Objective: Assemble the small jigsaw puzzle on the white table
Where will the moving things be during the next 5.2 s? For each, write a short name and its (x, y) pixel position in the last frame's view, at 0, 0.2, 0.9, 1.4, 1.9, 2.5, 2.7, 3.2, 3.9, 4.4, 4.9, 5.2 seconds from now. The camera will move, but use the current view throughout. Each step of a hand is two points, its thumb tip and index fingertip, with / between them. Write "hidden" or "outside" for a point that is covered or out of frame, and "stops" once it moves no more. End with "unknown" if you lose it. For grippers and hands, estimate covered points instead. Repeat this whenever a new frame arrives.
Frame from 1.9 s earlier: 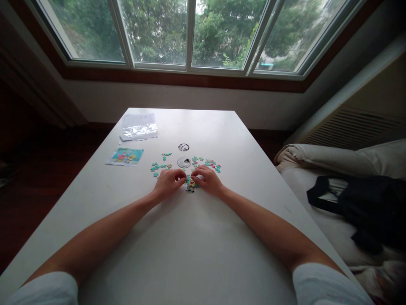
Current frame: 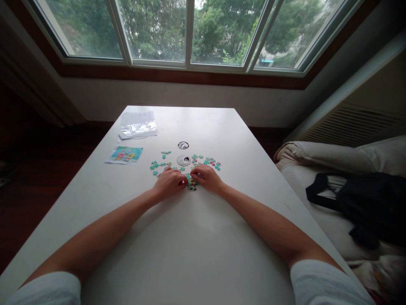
left hand: (185, 183)/(186, 187) (187, 184)/(186, 187) (185, 179)/(189, 177) (178, 172)/(181, 171) (173, 170)/(174, 170) (174, 170)/(176, 169) (175, 170)/(177, 168) (175, 171)/(177, 169) (174, 171)/(173, 169) (177, 168)/(177, 167) (179, 170)/(183, 168) (179, 171)/(184, 168)
right hand: (192, 175)/(192, 177) (193, 174)/(192, 176) (200, 167)/(195, 167) (202, 167)/(198, 165) stops

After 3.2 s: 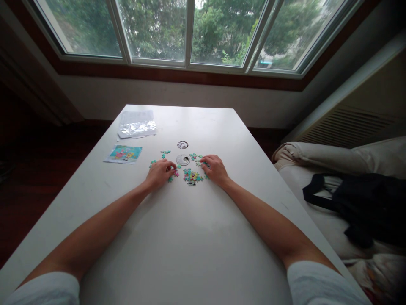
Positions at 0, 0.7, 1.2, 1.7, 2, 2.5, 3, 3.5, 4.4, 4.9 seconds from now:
pink jigsaw piece: (173, 169) (174, 169) (176, 167) (179, 170) (181, 171) (182, 175) stops
left hand: (174, 170)/(176, 169) (173, 171)/(173, 169) (176, 167)/(176, 166) (178, 170)/(182, 167) (178, 171)/(183, 168) (180, 174)/(181, 174) (179, 174)/(181, 174) (180, 174)/(181, 176) (180, 173)/(182, 172) (177, 171)/(179, 172)
right hand: (203, 164)/(200, 163) (203, 165)/(200, 163) (203, 165)/(199, 163) (202, 165)/(200, 163) (202, 164)/(200, 164) (192, 177)/(189, 175) (190, 180)/(187, 175) (190, 180)/(187, 175) (192, 175)/(190, 173) (212, 162)/(214, 163)

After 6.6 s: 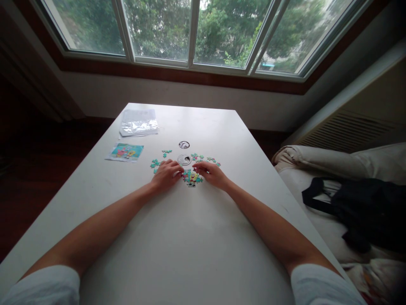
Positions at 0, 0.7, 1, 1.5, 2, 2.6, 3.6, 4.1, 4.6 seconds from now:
pink jigsaw piece: (195, 169) (191, 171) (191, 175) (187, 176) (185, 176) (184, 177) (184, 178) (185, 178) hidden
right hand: (197, 171)/(193, 168) (193, 174)/(191, 172) (196, 176)/(193, 177) (192, 176)/(191, 175) (190, 181)/(186, 180) (189, 185)/(183, 184) (189, 183)/(183, 181) (193, 177)/(189, 177) (192, 177)/(189, 176)

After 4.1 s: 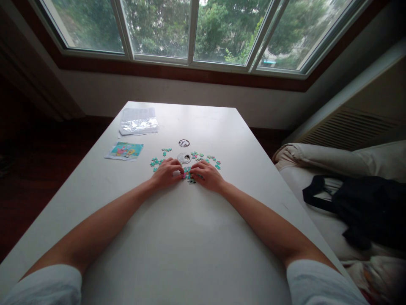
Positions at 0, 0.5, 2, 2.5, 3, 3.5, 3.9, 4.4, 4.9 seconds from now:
pink and teal jigsaw piece: (194, 158) (194, 158) (194, 158) (195, 157) (194, 156) (191, 158) (185, 162) (180, 164) (178, 166)
left hand: (184, 175)/(184, 175) (184, 176)/(184, 176) (183, 175)/(184, 176) (181, 177)/(185, 175) (178, 174)/(182, 175) (178, 176)/(182, 176) (175, 170)/(178, 171) (177, 168)/(178, 170) (174, 166)/(175, 166)
right hand: (193, 175)/(189, 175) (192, 176)/(189, 175) (201, 163)/(199, 160) (195, 159)/(196, 156) (195, 160)/(196, 158) (194, 160)/(190, 157) (186, 164)/(185, 161) (182, 168)/(179, 162) (186, 166)/(184, 168)

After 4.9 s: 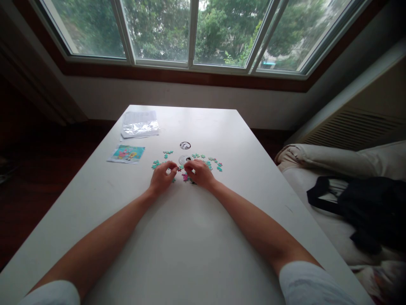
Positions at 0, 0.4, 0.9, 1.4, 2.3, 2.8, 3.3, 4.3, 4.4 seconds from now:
teal patterned jigsaw piece: (214, 160) (214, 160) (214, 160) (214, 160) (216, 159) (215, 159) (216, 155) (196, 163) (195, 163)
left hand: (175, 168)/(177, 168) (178, 172)/(179, 171) (178, 173)/(179, 173) (179, 175)/(180, 175) (180, 176)/(182, 175) (179, 174)/(181, 172) (180, 176)/(182, 175) (185, 184)/(192, 182) (185, 185)/(192, 183)
right hand: (187, 169)/(185, 170) (186, 175)/(182, 174) (185, 175)/(182, 173) (185, 175)/(182, 172) (216, 160)/(216, 158) (216, 161)/(215, 160) (217, 155)/(215, 154) (197, 163)/(195, 162) (197, 163)/(194, 161)

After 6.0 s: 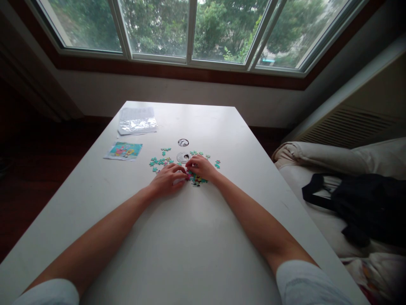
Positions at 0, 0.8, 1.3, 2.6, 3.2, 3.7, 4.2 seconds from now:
teal patterned jigsaw piece: (188, 169) (190, 165) (200, 158) hidden hidden hidden hidden
teal jigsaw piece: (218, 162) (218, 162) hidden (216, 160) (217, 158) (212, 151) (199, 159)
left hand: (184, 182)/(189, 180) (183, 182)/(190, 180) (183, 182)/(190, 178) (181, 178)/(186, 177) (180, 173)/(183, 173) (179, 172)/(181, 175) (181, 176)/(185, 176)
right hand: (188, 168)/(186, 168) (191, 165)/(189, 166) (201, 158)/(198, 158) (218, 161)/(215, 159) (218, 158)/(219, 158) (214, 153)/(211, 150) (199, 160)/(196, 157)

